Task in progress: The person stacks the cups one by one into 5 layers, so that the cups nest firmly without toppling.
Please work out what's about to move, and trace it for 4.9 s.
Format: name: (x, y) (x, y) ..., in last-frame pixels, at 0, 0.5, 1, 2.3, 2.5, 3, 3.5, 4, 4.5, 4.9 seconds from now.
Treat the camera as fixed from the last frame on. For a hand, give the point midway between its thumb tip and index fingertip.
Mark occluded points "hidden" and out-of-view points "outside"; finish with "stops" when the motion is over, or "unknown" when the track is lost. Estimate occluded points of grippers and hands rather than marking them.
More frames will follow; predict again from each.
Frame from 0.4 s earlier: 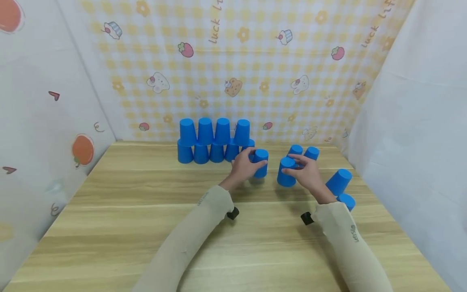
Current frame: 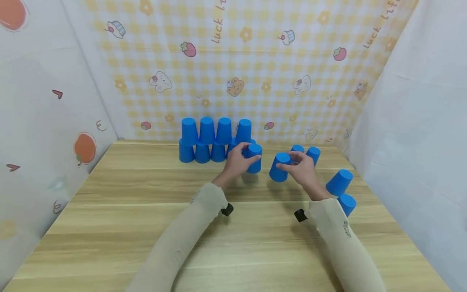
blue plastic cup: (254, 158) (245, 148) (237, 134) (216, 111) stops
blue plastic cup: (280, 167) (270, 157) (260, 142) (241, 110) (239, 109) stops
left hand: (253, 149) (244, 138) (234, 123) (212, 101) (212, 99) (212, 99) (211, 102) (210, 105) stops
right hand: (280, 158) (268, 148) (258, 131) (239, 98) (237, 97) (236, 100) (237, 101) (237, 102) (241, 103) (251, 108)

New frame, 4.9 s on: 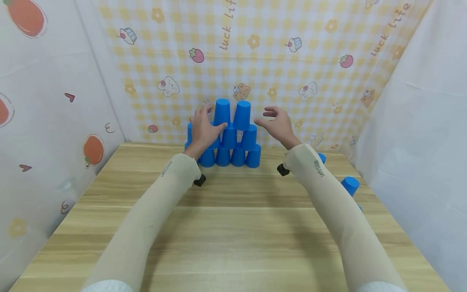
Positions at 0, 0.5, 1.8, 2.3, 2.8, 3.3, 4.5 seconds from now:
blue plastic cup: (351, 214) (351, 214) (351, 214) (345, 217) (331, 208) (308, 183) (304, 181)
left hand: (216, 113) (227, 126) (260, 159) (274, 157) (276, 160) (272, 162) (293, 156)
right hand: (257, 113) (271, 125) (330, 183) (350, 197) (332, 195) (311, 169) (302, 179)

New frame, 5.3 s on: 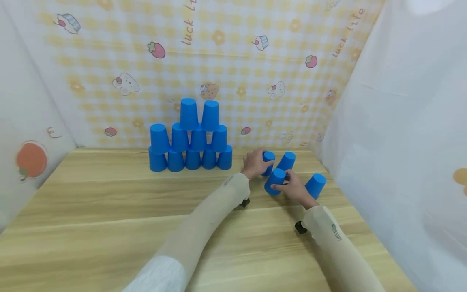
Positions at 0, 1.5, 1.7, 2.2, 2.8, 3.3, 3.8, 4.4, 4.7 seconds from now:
blue plastic cup: (275, 182) (266, 176) (264, 169) (258, 158) (252, 147) (239, 126) (218, 107) (206, 93) (203, 89)
blue plastic cup: (268, 163) (239, 176) (233, 170) (215, 155) (177, 121) (165, 115) stops
left hand: (268, 156) (241, 167) (235, 160) (216, 143) (175, 107) (161, 102) (159, 101) (157, 112) (157, 114)
right hand: (274, 181) (267, 166) (265, 159) (260, 147) (250, 134) (237, 112) (217, 91) (205, 76) (202, 71)

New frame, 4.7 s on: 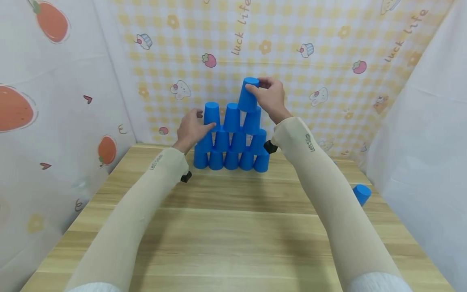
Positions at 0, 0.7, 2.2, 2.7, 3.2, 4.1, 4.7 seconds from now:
blue plastic cup: (361, 194) (361, 194) (361, 194) (361, 194) (361, 194) (346, 193) (320, 190)
left hand: (205, 116) (201, 121) (240, 150) (251, 162) (251, 166) (249, 168) (256, 178)
right hand: (249, 79) (246, 80) (272, 101) (307, 128) (346, 158) (353, 181) (325, 180)

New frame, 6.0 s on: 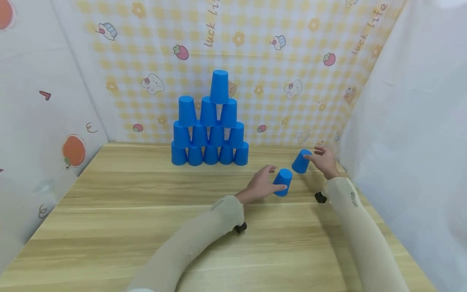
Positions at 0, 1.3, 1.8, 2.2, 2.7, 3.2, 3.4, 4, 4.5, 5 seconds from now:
blue plastic cup: (282, 182) (274, 177) (257, 168) (240, 155) (217, 126) (201, 96) (195, 88) (198, 85) stops
blue plastic cup: (301, 161) (294, 157) (280, 147) (268, 134) (259, 105) (246, 76) (240, 66) (217, 49) (210, 55) (208, 54)
left hand: (279, 176) (273, 170) (256, 160) (238, 145) (213, 113) (195, 82) (190, 73) (193, 73) (193, 82) (192, 85)
right hand: (309, 151) (298, 148) (284, 135) (274, 121) (264, 88) (251, 56) (245, 44) (222, 26) (212, 32) (211, 34)

